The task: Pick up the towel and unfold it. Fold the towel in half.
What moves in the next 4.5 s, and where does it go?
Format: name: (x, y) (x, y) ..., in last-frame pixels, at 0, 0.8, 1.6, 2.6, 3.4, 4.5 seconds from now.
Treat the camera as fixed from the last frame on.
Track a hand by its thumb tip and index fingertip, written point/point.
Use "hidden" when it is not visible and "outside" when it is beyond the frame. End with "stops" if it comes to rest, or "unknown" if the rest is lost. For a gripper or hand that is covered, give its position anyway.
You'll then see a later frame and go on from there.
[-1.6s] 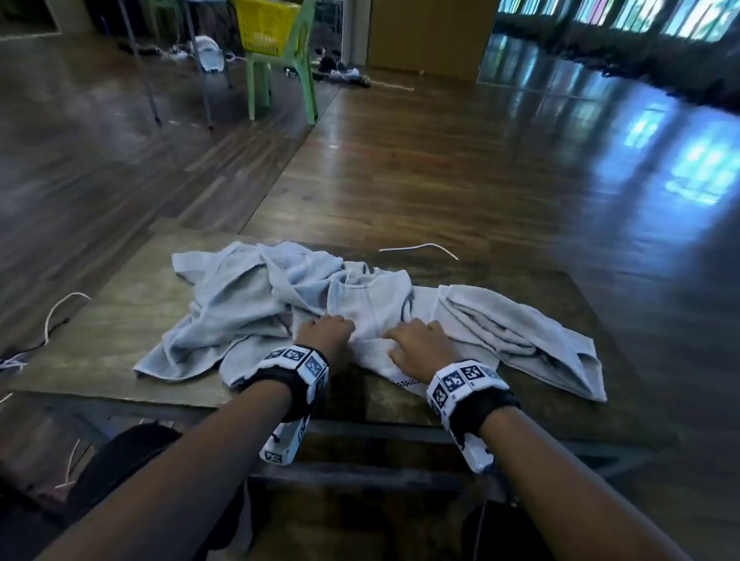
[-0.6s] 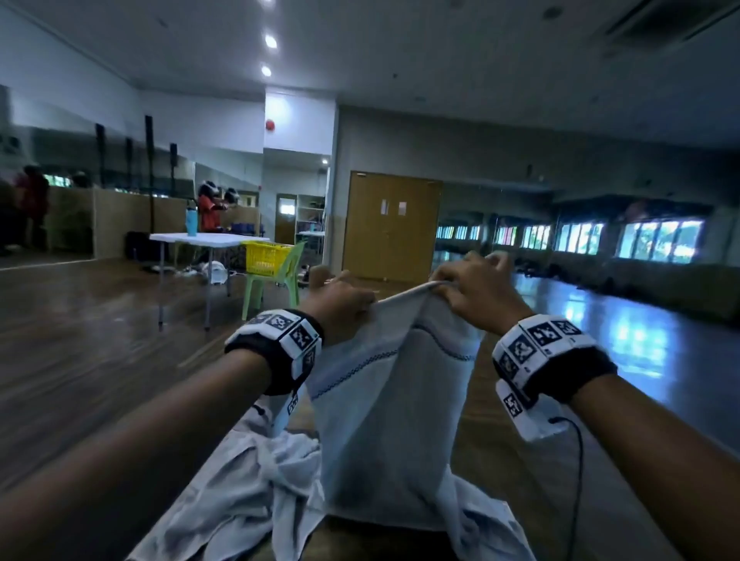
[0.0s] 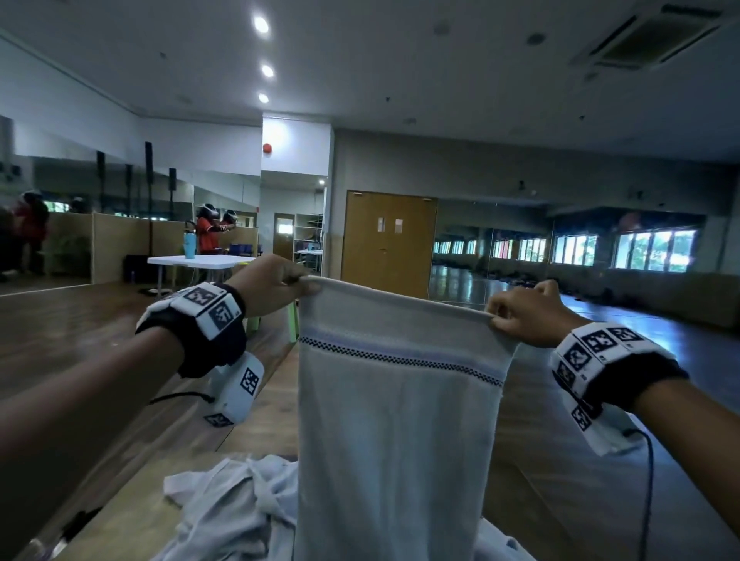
light grey towel with checkered stripe: (395, 434) (361, 301) outside outside outside (367, 451)
left hand: (317, 287)/(309, 300) (277, 153)/(270, 157) (252, 546)/(242, 549) (279, 535)/(277, 542) (254, 529)/(260, 525) (270, 440)/(267, 444)
right hand: (485, 314)/(488, 319) (474, 169)/(470, 168) (443, 519)/(439, 524) (400, 528)/(400, 536) (412, 514)/(407, 513) (471, 438)/(465, 436)

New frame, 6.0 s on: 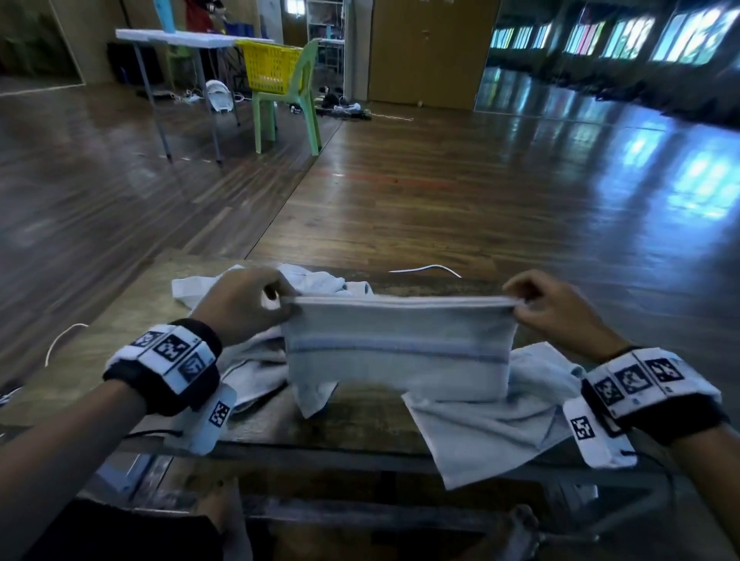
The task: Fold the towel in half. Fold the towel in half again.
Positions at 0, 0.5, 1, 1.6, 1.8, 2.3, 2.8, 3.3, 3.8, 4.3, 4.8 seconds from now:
light grey towel with checkered stripe: (400, 347) (401, 388) (397, 388) (360, 391) (352, 391) (336, 364) (357, 375) (359, 377) (370, 386) (387, 368) (376, 413)
left hand: (289, 311)/(293, 303) (289, 459)/(299, 433) (305, 422)/(294, 427) (306, 412)/(285, 423) (303, 409)/(288, 415) (287, 358)/(284, 339) (364, 441)/(366, 425) (383, 442)/(387, 436) (382, 343)/(377, 300) (398, 334)/(384, 317) (342, 375)/(325, 370)
right hand: (516, 313)/(504, 297) (530, 463)/(507, 450) (503, 431)/(492, 418) (333, 345)/(324, 330) (319, 342)/(317, 332) (351, 287)/(348, 283) (398, 351)/(397, 348) (401, 352)/(406, 352) (407, 345)/(406, 337) (446, 375)/(449, 362) (412, 359)/(417, 351)

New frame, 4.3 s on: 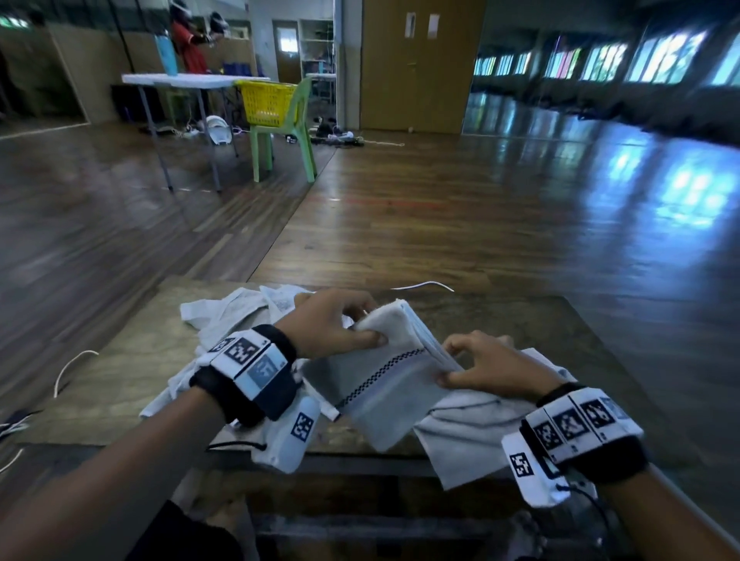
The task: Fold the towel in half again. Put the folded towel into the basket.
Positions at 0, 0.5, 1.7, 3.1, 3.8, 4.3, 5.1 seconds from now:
light grey towel with checkered stripe: (382, 372) (375, 420) (375, 421) (381, 415) (379, 415) (381, 422) (329, 400)
left hand: (388, 339)/(377, 326) (342, 384)/(326, 381) (346, 367)/(347, 367) (342, 397)/(330, 372) (337, 399)/(325, 413) (346, 405)/(344, 414) (251, 384)/(253, 381)
right hand: (435, 377)/(438, 366) (407, 367)/(411, 360) (415, 374)/(417, 376) (419, 394)/(431, 377) (409, 397)/(418, 416) (416, 408)/(412, 411) (399, 368)/(388, 359)

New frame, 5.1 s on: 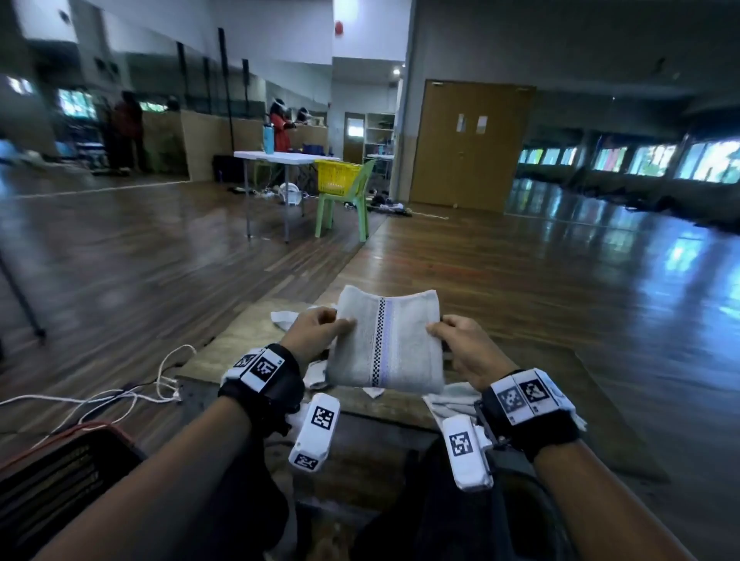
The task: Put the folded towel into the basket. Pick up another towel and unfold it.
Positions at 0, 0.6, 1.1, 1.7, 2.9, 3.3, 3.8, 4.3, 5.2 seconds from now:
light grey towel with checkered stripe: (387, 340) (110, 393) (62, 508) (72, 524) (76, 536) (84, 536) (84, 536) hidden hidden
light grey towel with checkered stripe: (303, 347) (303, 347) (303, 347) (303, 347) (303, 347) (303, 347) (303, 347) (303, 347) (354, 354)
left hand: (354, 319)/(353, 321) (33, 407)/(37, 394) outside (31, 545)/(31, 550) (61, 536)/(37, 532) (33, 485)/(17, 501) (131, 336)/(116, 326) (333, 330)/(325, 320) (348, 334)/(353, 332)
right hand: (427, 324)/(421, 324) (162, 348)/(152, 352) (106, 461)/(99, 469) (92, 494)/(95, 500) (83, 524)/(84, 503) (71, 471)/(89, 467) (168, 323)/(180, 326) (375, 323)/(386, 330) (360, 344)/(362, 341)

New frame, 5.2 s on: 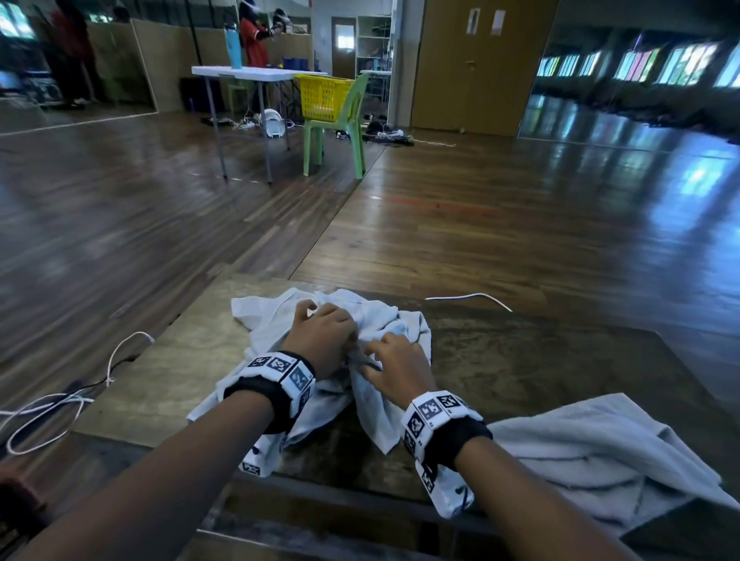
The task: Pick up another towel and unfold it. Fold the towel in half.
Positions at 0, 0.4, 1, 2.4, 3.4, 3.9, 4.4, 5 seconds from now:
light grey towel with checkered stripe: (353, 353) (375, 365) (434, 326) outside (422, 497) (418, 456) (415, 434) (415, 436)
left hand: (341, 349)/(348, 343) (347, 318)/(349, 313) outside/(233, 52) unknown
right hand: (360, 362)/(364, 353) (449, 312)/(445, 311) outside unknown

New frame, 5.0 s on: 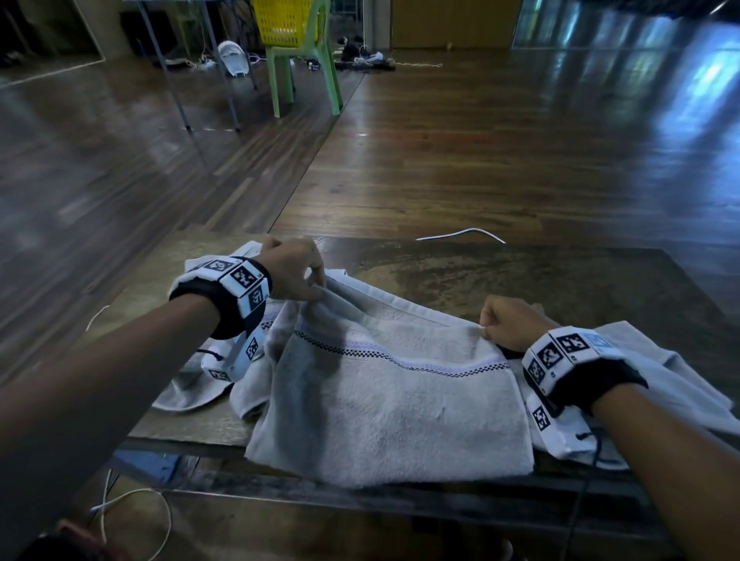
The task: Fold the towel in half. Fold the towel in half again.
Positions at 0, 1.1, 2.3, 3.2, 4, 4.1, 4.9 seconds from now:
light grey towel with checkered stripe: (393, 391) (382, 413) (393, 455) (402, 386) (396, 252) (406, 311) (412, 376)
left hand: (325, 290)/(321, 287) (224, 300)/(220, 292) (231, 457)/(235, 460) (303, 331)/(299, 325) (240, 276)/(253, 262) (271, 340)/(280, 325) (297, 406)/(296, 405)
right hand: (483, 326)/(486, 325) (568, 349)/(575, 349) (599, 516)/(596, 514) (497, 348)/(490, 341) (575, 278)/(575, 266) (559, 340)/(554, 329) (552, 395)/(540, 402)

